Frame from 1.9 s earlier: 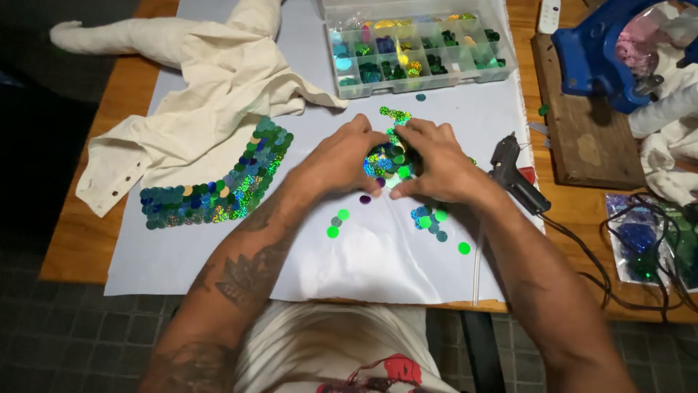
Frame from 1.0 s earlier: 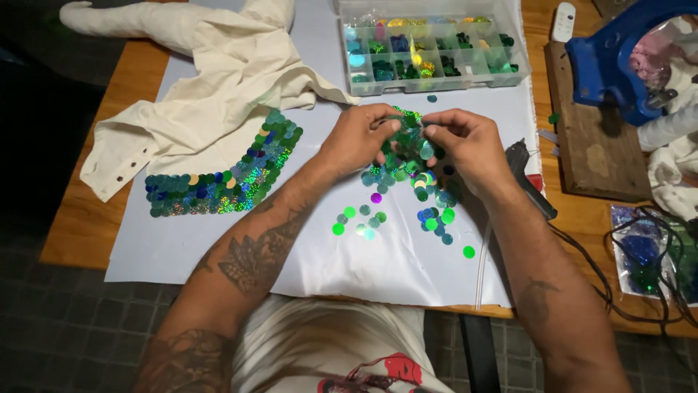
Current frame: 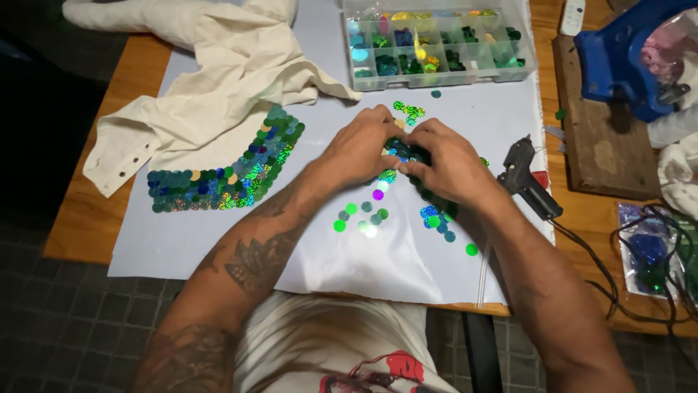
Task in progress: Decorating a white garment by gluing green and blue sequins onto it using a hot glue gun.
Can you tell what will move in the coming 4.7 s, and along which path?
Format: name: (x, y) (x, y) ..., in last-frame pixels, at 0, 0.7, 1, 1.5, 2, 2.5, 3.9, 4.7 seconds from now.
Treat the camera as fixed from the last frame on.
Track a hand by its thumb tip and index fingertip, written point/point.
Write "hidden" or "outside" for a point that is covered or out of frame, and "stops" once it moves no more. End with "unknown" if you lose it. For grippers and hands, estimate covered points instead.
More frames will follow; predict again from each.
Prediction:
pile of loose green and blue sequins: (406, 156) (416, 153) (415, 160) (409, 156) (420, 144) (419, 141) (413, 155) (418, 154)
left hand: (397, 166)/(403, 138) (398, 125)/(411, 120) (396, 151)/(408, 119) (398, 159)/(397, 143) (395, 132)/(409, 122) (417, 136)/(414, 114) (407, 187)/(412, 144) (401, 128)/(414, 117)
right hand: (402, 170)/(403, 142) (435, 125)/(429, 116) (442, 151)/(429, 124) (416, 163)/(413, 138) (435, 124)/(434, 121) (429, 120)/(420, 125) (433, 172)/(432, 120) (436, 140)/(428, 121)

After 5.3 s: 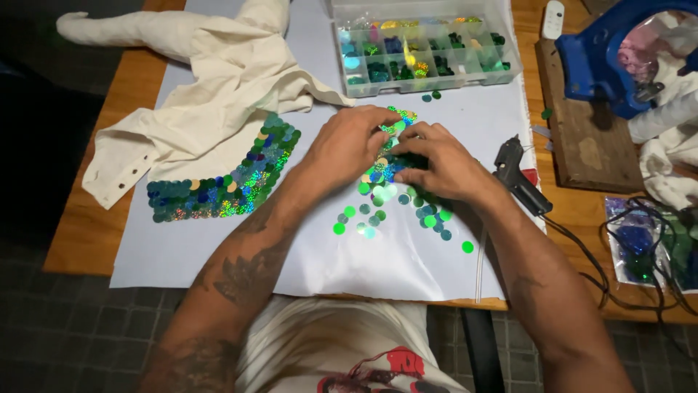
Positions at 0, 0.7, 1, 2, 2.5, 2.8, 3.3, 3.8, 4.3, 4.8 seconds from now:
white garment with sequin trim: (215, 111) (197, 120) (198, 115) (211, 131) (180, 135) (181, 136) (191, 134) (186, 135) (177, 132) (230, 135)
left hand: (381, 133)/(397, 117) (216, 199)/(212, 181) (262, 211)/(246, 192) (184, 219)/(174, 204) (159, 209)/(160, 220) (23, 242)/(10, 227) (173, 221)/(176, 217) (154, 208)/(150, 217) outside (104, 211)/(86, 213)
right hand: (397, 178)/(392, 150) (344, 149)/(338, 137) (280, 139)/(290, 114) (277, 187)/(281, 167) (210, 244)/(204, 227) (206, 244)/(202, 225) (212, 243)/(207, 226) (213, 244)/(209, 227) (215, 250)/(207, 224) (294, 166)/(305, 133)

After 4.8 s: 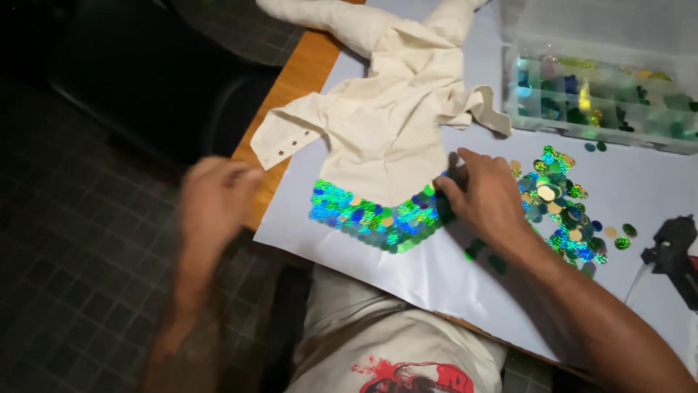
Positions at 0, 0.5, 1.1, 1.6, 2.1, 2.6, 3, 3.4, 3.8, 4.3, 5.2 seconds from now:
white garment with sequin trim: (387, 133) (388, 140) (389, 134) (385, 117) (384, 117) (382, 119) (382, 126) (381, 125) (378, 130) stops
black hot glue gun: (676, 249) (676, 249) (676, 249) (676, 249) (676, 249) (676, 249) (676, 249) (676, 249) (676, 249) (690, 251) (529, 229)
left hand: (269, 172)/(251, 169) (311, 102)/(298, 107) (358, 93)/(345, 86) (343, 96)/(320, 85) (350, 100)/(318, 67) (389, 202)/(414, 138) (398, 164)/(405, 130) (387, 173)/(395, 122) (397, 200)/(410, 144) (489, 257)/(519, 224) (595, 313)/(624, 298)
right hand: (439, 179)/(459, 150) (459, 175)/(471, 156) (434, 122)/(448, 113) (488, 86)/(485, 85) (572, 50)/(588, 43) (409, 202)/(410, 173) (413, 230)/(414, 172) (410, 252)/(414, 186) (418, 256)/(424, 186) outside (521, 251)/(524, 243)

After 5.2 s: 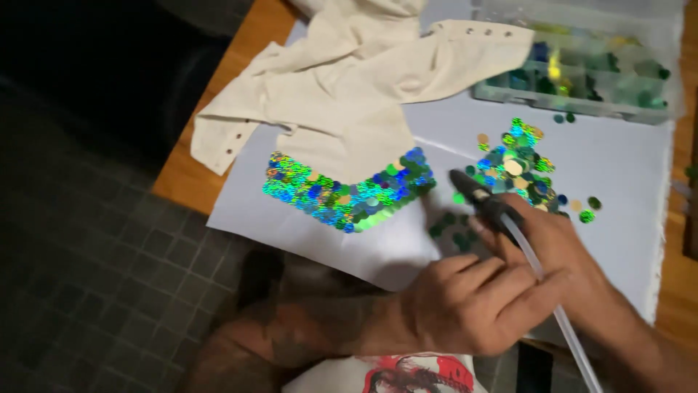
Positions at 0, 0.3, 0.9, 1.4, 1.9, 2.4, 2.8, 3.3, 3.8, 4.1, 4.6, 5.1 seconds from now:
black hot glue gun: (489, 205) (372, 169) (366, 154) (353, 150) (352, 147) (375, 152) (374, 149) (364, 145) (370, 142) (386, 145) (388, 145) (399, 145)
left hand: (543, 293)/(573, 276) (463, 200)/(480, 187) (394, 157)/(412, 161) (398, 155)/(415, 144) (421, 162)/(430, 165) (428, 151)/(433, 160) (423, 160)/(435, 152) (430, 153)/(444, 152) (439, 154)/(448, 154) (435, 151)/(454, 153) (438, 156)/(461, 151) (439, 153)/(458, 144)
right hand: (482, 227)/(487, 219) (412, 191)/(433, 192) (431, 144)/(447, 146) (413, 140)/(432, 153) (414, 136)/(434, 170) (428, 169)/(455, 180) (401, 173)/(429, 183) (348, 186)/(376, 194) (329, 194)/(360, 197) (402, 178)/(435, 178) (358, 190)/(381, 192) (390, 180)/(407, 181)

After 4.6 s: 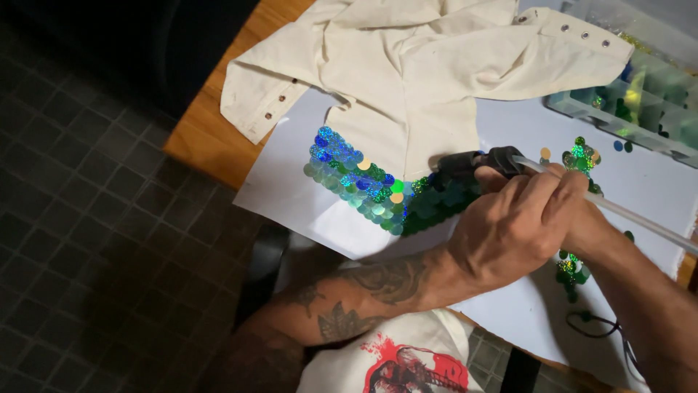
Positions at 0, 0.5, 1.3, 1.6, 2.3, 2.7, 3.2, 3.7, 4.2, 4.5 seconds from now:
black hot glue gun: (480, 163) (483, 161) (645, 187) (679, 243) (665, 245) stops
pile of loose green and blue sequins: (578, 170) (578, 170) (578, 170) (578, 170) (577, 199) (587, 201) stops
small handful of sequins: hidden hidden hidden hidden hidden (563, 198) (493, 195) (488, 247) (463, 261) (463, 261)
single teal sequin: hidden hidden hidden hidden hidden hidden hidden (480, 185) (492, 194) (475, 197)
left hand: (549, 195)/(566, 190) (554, 193)/(569, 184) (522, 269)/(574, 253) (505, 216)/(495, 219) (536, 193)/(533, 194) (582, 195)/(580, 183) (505, 195)/(495, 180) (505, 272)/(509, 254) (490, 201)/(485, 198) (461, 195)/(463, 198)
right hand: (416, 197)/(446, 207) (450, 191)/(470, 196) (630, 211)/(673, 186) (685, 267)/outside (622, 249)/(631, 208) (598, 215)/(598, 197) (541, 191)/(539, 188) (488, 195)/(486, 190) (494, 204)/(494, 198) (482, 206)/(483, 201)

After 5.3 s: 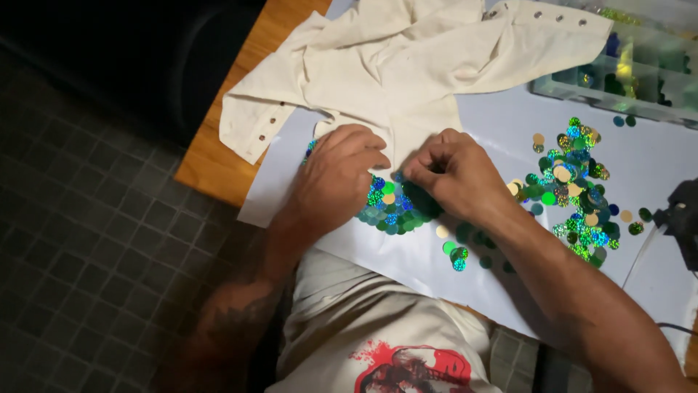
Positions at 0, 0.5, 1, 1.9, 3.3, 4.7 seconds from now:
left hand: (361, 161)/(382, 169) (362, 164)/(379, 175) (363, 164)/(379, 175) (357, 173)/(395, 181) (452, 245)/(452, 237) (439, 231)/(428, 220)
right hand: (407, 174)/(412, 176) (401, 177)/(412, 179) (405, 174)/(426, 173) (455, 226)/(452, 225) (477, 245)/(476, 249) (480, 225)/(472, 249)

